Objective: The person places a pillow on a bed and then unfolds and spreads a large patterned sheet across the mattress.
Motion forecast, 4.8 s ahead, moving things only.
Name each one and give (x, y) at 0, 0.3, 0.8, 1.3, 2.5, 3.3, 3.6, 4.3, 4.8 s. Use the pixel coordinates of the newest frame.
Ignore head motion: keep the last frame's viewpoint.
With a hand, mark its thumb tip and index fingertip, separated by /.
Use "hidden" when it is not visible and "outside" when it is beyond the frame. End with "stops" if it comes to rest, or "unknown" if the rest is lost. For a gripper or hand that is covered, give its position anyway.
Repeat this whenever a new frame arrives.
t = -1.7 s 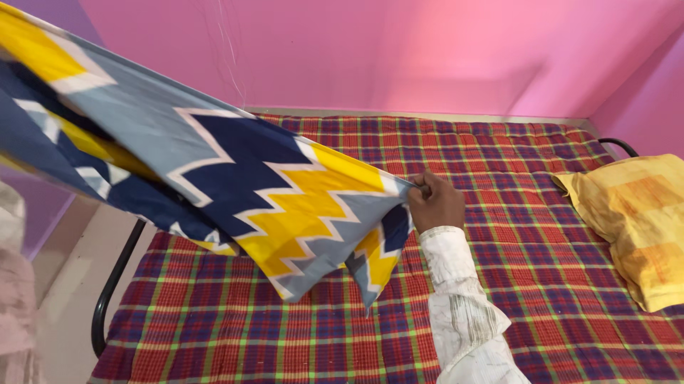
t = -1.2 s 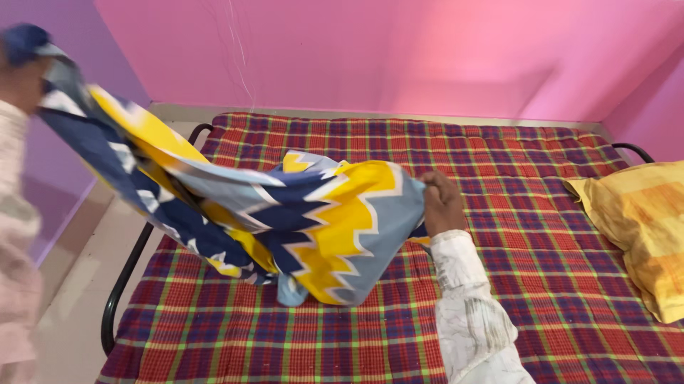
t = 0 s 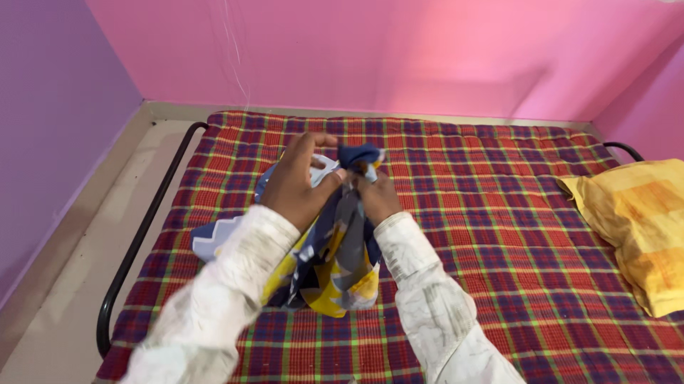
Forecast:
blue and yellow zigzag sheet: (331, 240) (302, 210) (300, 207) (329, 206) (413, 190) (488, 215) (556, 240) (677, 273) outside
left hand: (344, 178)/(333, 153) (363, 214)/(351, 209) (330, 209)/(342, 215) (227, 199)/(245, 200) (412, 215)/(414, 221) (504, 264)/(497, 261) (581, 300)/(566, 294) outside/(681, 327) outside
right hand: (351, 174)/(349, 172) (366, 165)/(357, 169) (362, 185)/(344, 189) (495, 156)/(484, 148) (520, 183)/(520, 161) (540, 171)/(540, 152) (602, 169)/(600, 157) outside outside

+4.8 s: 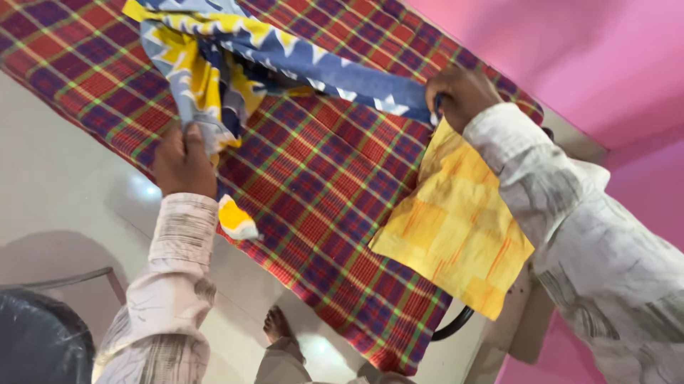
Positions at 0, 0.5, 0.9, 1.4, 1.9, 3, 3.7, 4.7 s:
blue and yellow zigzag sheet: (230, 53) (278, 90) (316, 78) (335, 79) (393, 27) (452, 19) (468, 14) (480, 20)
left hand: (192, 126)/(199, 129) (264, 179)/(251, 175) (344, 199)/(315, 190) (331, 209)/(311, 204) (385, 197)/(371, 179) (469, 151)/(452, 153) (492, 148)/(482, 126) (536, 113)/(516, 112)
right hand: (441, 101)/(432, 102) (437, 114)/(442, 102) (462, 129)/(452, 119) (483, 112)/(463, 103) (530, 43)/(528, 38) (480, 113)/(465, 99) (490, 120)/(478, 114) (511, 125)/(498, 101)

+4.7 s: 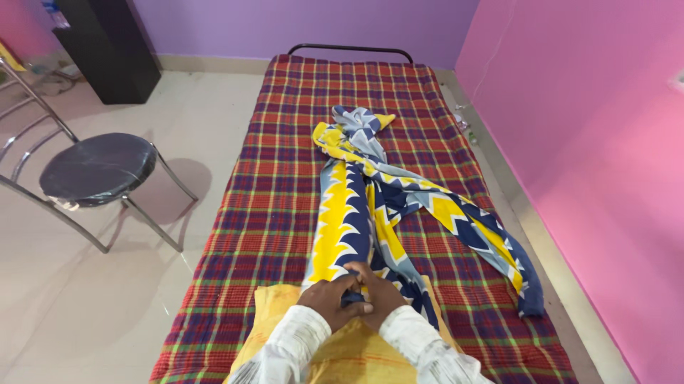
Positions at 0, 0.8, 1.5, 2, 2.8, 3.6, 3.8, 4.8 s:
blue and yellow zigzag sheet: (363, 192) (361, 189) (359, 205) (357, 204) (362, 213) (357, 220) (359, 222) (369, 211)
left hand: (363, 303)/(352, 287) (243, 269)/(251, 249) (207, 323)/(211, 305) (204, 337)/(210, 327) (236, 356)/(229, 346) (245, 362)/(240, 347) (241, 370)/(239, 349) (256, 331)/(253, 328)
right hand: (356, 304)/(354, 270) (404, 282)/(399, 270) (409, 327)/(407, 315) (438, 328)/(423, 321) (441, 335)/(427, 327) (426, 346)/(423, 339) (432, 357)/(429, 350) (366, 326)/(366, 324)

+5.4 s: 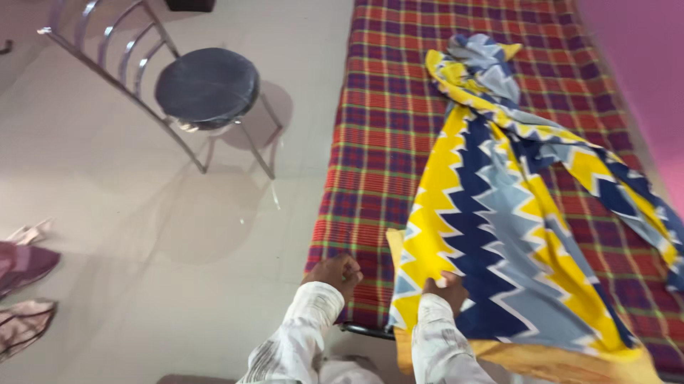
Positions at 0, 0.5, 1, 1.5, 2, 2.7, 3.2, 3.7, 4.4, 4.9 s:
left hand: (358, 269)/(355, 266) (324, 187)/(323, 183) (334, 111)/(336, 110) (355, 76)/(355, 77) (365, 65)/(366, 66) (362, 62)/(362, 63) (370, 51)/(371, 53) (404, 28)/(405, 29) (436, 9)/(437, 10) (466, 2)/(467, 4)
right hand: (432, 274)/(442, 272) (382, 216)/(392, 215) (389, 152)/(396, 144) (391, 111)/(400, 105) (392, 98)/(402, 92) (387, 88)/(397, 80) (397, 75)/(406, 68) (435, 52)/(444, 45) (463, 31)/(472, 25) (481, 20)/(491, 16)

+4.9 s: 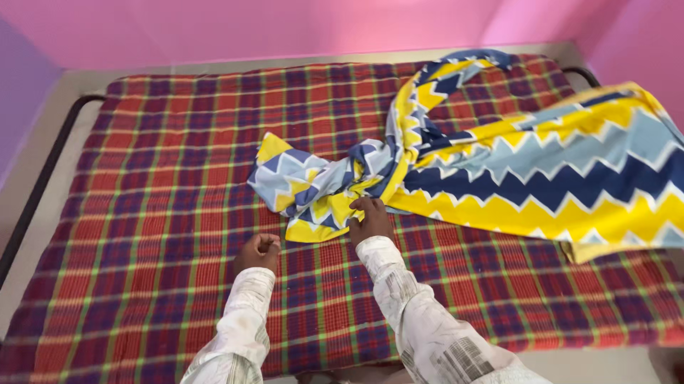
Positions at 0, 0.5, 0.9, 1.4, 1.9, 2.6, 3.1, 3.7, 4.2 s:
blue and yellow zigzag sheet: (427, 165) (427, 165) (427, 165) (427, 165) (411, 168) (411, 176) (406, 171) (408, 167) (402, 170)
left hand: (276, 244)/(276, 243) (275, 223)/(274, 221) (295, 214)/(294, 213) (307, 211)/(305, 205) (311, 219)/(309, 202) (293, 206)/(292, 193) (310, 190)/(299, 176) (306, 150)/(308, 142) (258, 106)/(261, 105)
right hand: (355, 220)/(354, 208) (364, 208)/(364, 195) (383, 192)/(385, 179) (378, 192)/(381, 179) (364, 201)/(375, 186) (356, 222)/(367, 217) (359, 161)/(358, 149) (312, 121)/(314, 111) (340, 144)/(342, 138)

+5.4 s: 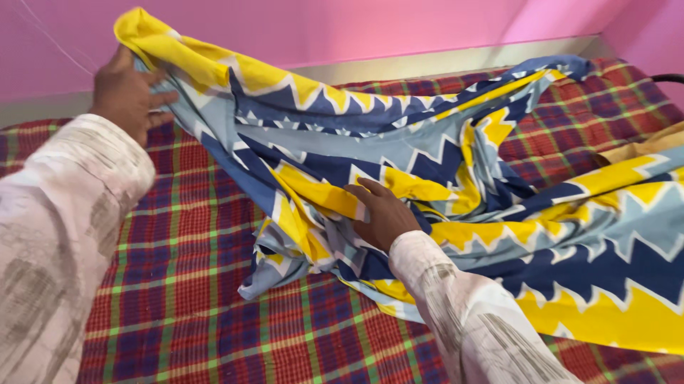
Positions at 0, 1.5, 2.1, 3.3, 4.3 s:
blue and yellow zigzag sheet: (427, 187) (444, 188) (418, 199) (409, 230) (423, 247)
left hand: (142, 58)/(151, 51) (246, 209)/(263, 213) (286, 295)/(260, 251) (262, 340)/(272, 357) outside
right hand: (357, 225)/(348, 188) (348, 156)/(354, 120) (340, 273)/(326, 253) (363, 339)/(356, 315) outside

